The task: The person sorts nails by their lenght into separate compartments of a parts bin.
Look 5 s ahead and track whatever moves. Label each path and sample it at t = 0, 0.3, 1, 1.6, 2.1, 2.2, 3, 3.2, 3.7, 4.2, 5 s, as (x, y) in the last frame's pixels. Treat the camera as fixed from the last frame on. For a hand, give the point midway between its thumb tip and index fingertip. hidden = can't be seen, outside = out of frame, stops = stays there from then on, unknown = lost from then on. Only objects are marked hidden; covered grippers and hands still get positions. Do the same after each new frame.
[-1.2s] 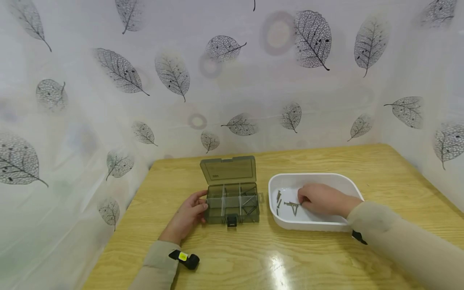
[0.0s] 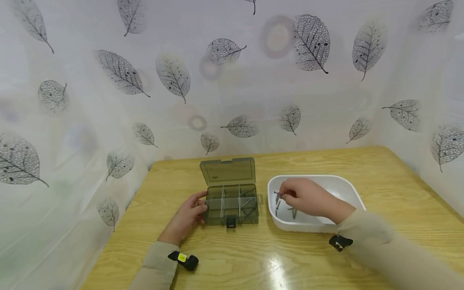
long steel nail: (277, 193) (256, 197) (247, 195) (247, 195) (247, 195) (247, 195) hidden hidden hidden hidden hidden
medium steel nail: (296, 213) (296, 213) (296, 213) (296, 213) (296, 213) (296, 213) (299, 217) (299, 216) (292, 206) (260, 203) (236, 203)
right hand: (283, 198) (264, 200) (256, 202) (279, 201) (296, 207) (298, 208) (302, 216) (303, 215) (294, 206) (264, 203) (235, 202)

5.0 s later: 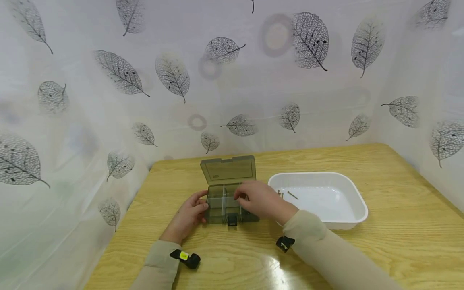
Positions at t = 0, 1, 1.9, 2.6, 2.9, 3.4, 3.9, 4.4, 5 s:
medium steel nail: (294, 212) (294, 212) (294, 212) (298, 209) (294, 205) (278, 200) (255, 196) (234, 193) hidden
right hand: (236, 200) (272, 197) (296, 210) (299, 210) (296, 206) (281, 200) (256, 196) (235, 192) (236, 190)

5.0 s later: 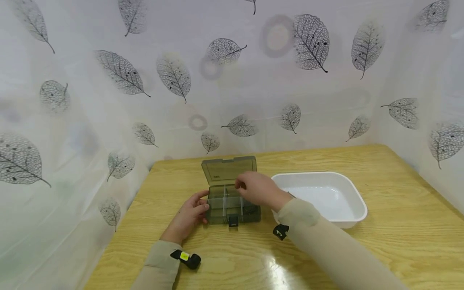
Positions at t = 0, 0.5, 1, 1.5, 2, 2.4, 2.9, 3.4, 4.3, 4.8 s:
short steel nail: (278, 211) (278, 211) (278, 211) (278, 211) (279, 212) (284, 214) (283, 203) (270, 196) (231, 199) hidden
right hand: (237, 190) (249, 191) (271, 195) (282, 206) (281, 215) (287, 216) (287, 204) (276, 196) (234, 200) (234, 199)

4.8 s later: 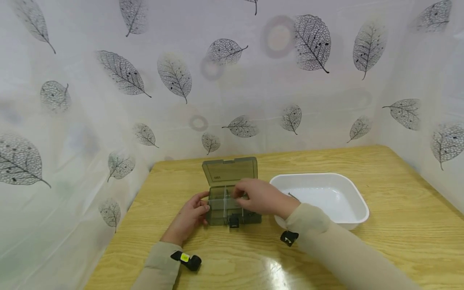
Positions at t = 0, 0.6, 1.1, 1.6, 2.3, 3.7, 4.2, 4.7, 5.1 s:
medium steel nail: (292, 195) (292, 195) (292, 195) (292, 195) (291, 196) (280, 191) (250, 197) (238, 203) (237, 210)
right hand: (235, 200) (255, 194) (278, 186) (290, 187) (290, 198) (283, 191) (254, 199) (240, 202) (237, 203)

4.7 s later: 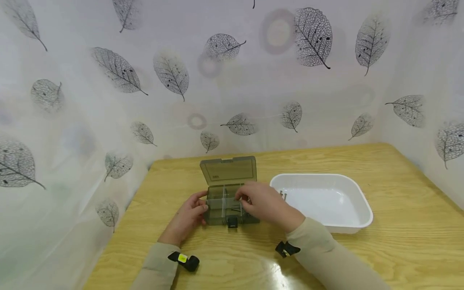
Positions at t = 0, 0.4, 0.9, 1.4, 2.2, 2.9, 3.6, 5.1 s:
short steel nail: (279, 204) (279, 204) (279, 204) (279, 204) (279, 204) (279, 204) (279, 206) (271, 198)
right hand: (238, 202) (235, 203) (218, 206) (222, 202) (258, 194) (283, 200) (284, 208) (273, 197)

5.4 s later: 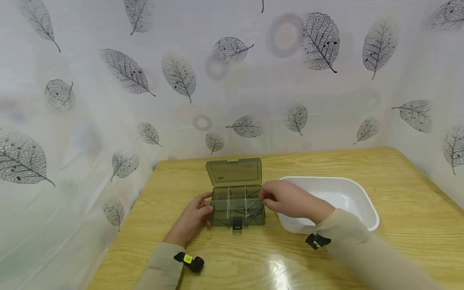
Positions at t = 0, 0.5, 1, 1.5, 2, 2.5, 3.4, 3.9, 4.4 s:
short steel nail: (260, 202) (232, 203) (219, 204) (222, 212) stops
short steel nail: (294, 203) (294, 203) (294, 203) (294, 203) (294, 203) (294, 203) (294, 203) (308, 208) (307, 212)
right hand: (263, 202) (234, 202) (218, 203) (224, 202) (245, 199) (277, 199) (295, 207) (301, 208) (307, 212)

